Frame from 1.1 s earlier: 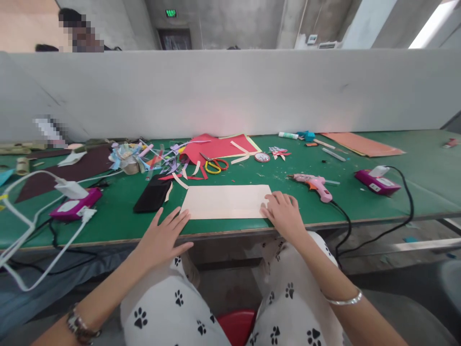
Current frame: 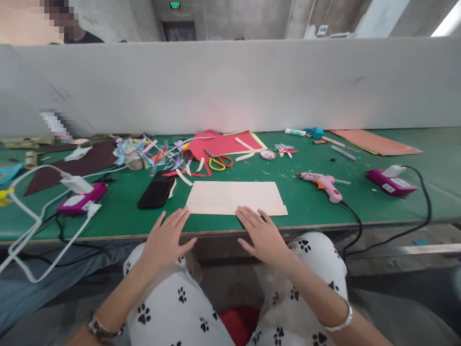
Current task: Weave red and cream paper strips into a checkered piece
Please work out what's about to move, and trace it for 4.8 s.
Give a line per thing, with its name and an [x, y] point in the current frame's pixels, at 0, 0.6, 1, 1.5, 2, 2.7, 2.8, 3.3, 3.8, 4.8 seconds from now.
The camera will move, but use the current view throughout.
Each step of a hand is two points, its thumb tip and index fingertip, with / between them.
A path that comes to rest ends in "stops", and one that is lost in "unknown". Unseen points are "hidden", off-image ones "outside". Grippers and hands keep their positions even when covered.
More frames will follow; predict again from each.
cream paper sheet: [236, 198] [247, 197] [246, 195] [246, 195] [247, 196] [249, 198] [250, 198] [251, 195] [240, 198] [239, 190]
left hand: [194, 233]/[192, 213] [218, 244]/[219, 222] [221, 240]/[223, 221] [207, 235]/[213, 223] [210, 234]/[212, 222] [209, 233]/[213, 223] [208, 234]/[213, 223] [244, 227]/[244, 212] [250, 207]/[247, 213] [237, 185]/[229, 187]
right hand: [240, 236]/[234, 213] [222, 215]/[225, 214] [222, 211]/[226, 215] [219, 213]/[224, 214] [233, 217]/[238, 211] [291, 209]/[293, 203] [302, 208]/[303, 200] [272, 220]/[265, 208] [260, 205]/[260, 213] [254, 182]/[254, 191]

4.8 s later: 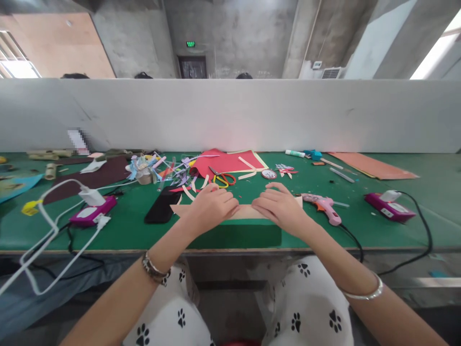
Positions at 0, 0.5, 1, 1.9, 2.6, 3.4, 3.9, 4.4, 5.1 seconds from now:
cream paper sheet: [241, 210] [226, 218] [220, 224] [230, 218] [216, 223] [210, 222] [244, 208] [221, 224] [200, 217]
left hand: [238, 205]/[231, 206] [227, 202]/[215, 210] [230, 199]/[220, 207] [223, 200]/[222, 194] [221, 198]/[211, 208] [232, 197]/[225, 207] [172, 185]/[165, 197] [229, 232]/[226, 197] [206, 210]/[210, 214]
right hand: [254, 203]/[254, 210] [267, 192]/[268, 202] [239, 200]/[239, 205] [245, 200]/[246, 208] [274, 197]/[276, 207] [239, 202]/[246, 210] [278, 195]/[277, 205] [256, 192]/[249, 196] [286, 183]/[284, 187]

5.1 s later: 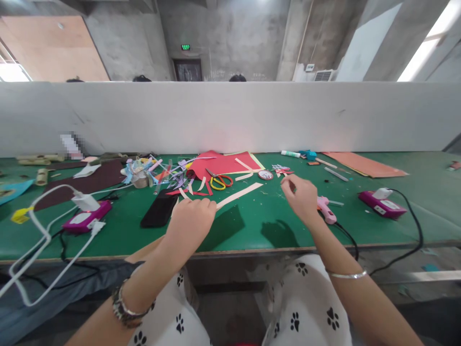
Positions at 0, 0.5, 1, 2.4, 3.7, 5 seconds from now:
cream paper sheet: [198, 219] [226, 224] [226, 241] [228, 255] stops
left hand: [204, 212]/[208, 216] [248, 269]/[262, 234] [218, 193]/[216, 192] [229, 198]/[222, 208] [234, 206]/[221, 211] [233, 211]/[219, 215]
right hand: [283, 183]/[280, 187] [254, 194]/[258, 181] [229, 205]/[227, 191] [236, 204]/[241, 213] [234, 207]/[240, 216] [234, 208]/[243, 220]

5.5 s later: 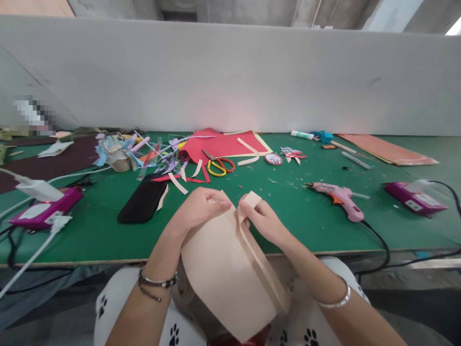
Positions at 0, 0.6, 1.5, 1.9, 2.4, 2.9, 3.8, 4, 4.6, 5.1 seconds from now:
cream paper sheet: [229, 269] [230, 264] [236, 242] [234, 238] [232, 237] [228, 233] [225, 230] [225, 229] [225, 222] [229, 218]
left hand: [233, 203]/[222, 214] [230, 200]/[218, 210] [218, 191]/[215, 207] [210, 189]/[210, 198] [206, 190]/[205, 201] [202, 185]/[203, 192] [205, 190]/[204, 188] [205, 190]/[204, 188] [201, 188]/[199, 187] [202, 185]/[203, 188]
right hand: [238, 202]/[242, 215] [238, 210]/[243, 220] [255, 188]/[253, 197] [259, 184]/[253, 190] [252, 191]/[254, 206] [250, 189]/[252, 206] [249, 197]/[246, 203] [250, 198]/[249, 207] [238, 206]/[241, 210] [254, 189]/[254, 204]

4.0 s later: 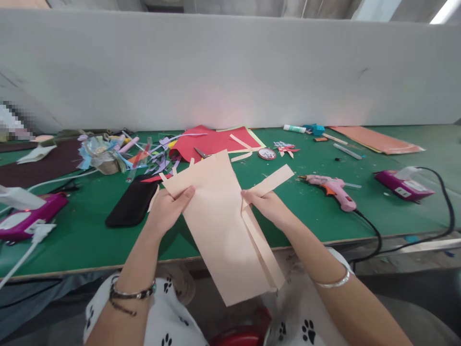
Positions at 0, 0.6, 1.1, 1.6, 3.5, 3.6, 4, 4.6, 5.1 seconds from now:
cream paper sheet: [218, 227] [218, 220] [222, 215] [220, 221] [210, 206] stops
left hand: [195, 188]/[196, 186] [191, 186]/[190, 185] [192, 183]/[195, 187] [198, 186]/[199, 181] [190, 184]/[188, 174] stops
right hand: [243, 193]/[243, 203] [230, 203]/[234, 207] [246, 184]/[247, 200] [244, 187]/[249, 202] [241, 192]/[245, 205] unknown

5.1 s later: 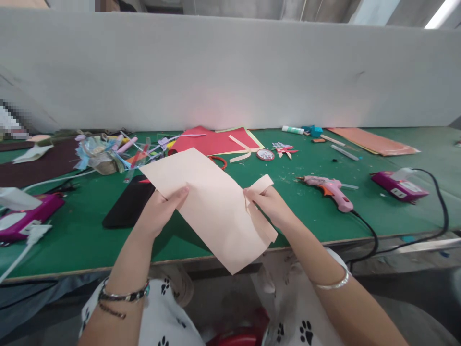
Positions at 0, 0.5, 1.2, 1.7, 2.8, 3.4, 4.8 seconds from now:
cream paper sheet: [209, 208] [205, 203] [211, 205] [229, 215] [232, 214] [237, 206] [206, 200]
left hand: [189, 185]/[188, 176] [186, 184]/[185, 178] [164, 181]/[158, 198] [154, 192]/[133, 180] [185, 192]/[183, 191] [212, 195]/[212, 220] [188, 189]/[198, 184]
right hand: [244, 192]/[243, 198] [237, 193]/[247, 207] [246, 187]/[247, 199] [249, 185]/[253, 197] [250, 184]/[254, 196] [264, 172]/[264, 188] [240, 190]/[239, 202]

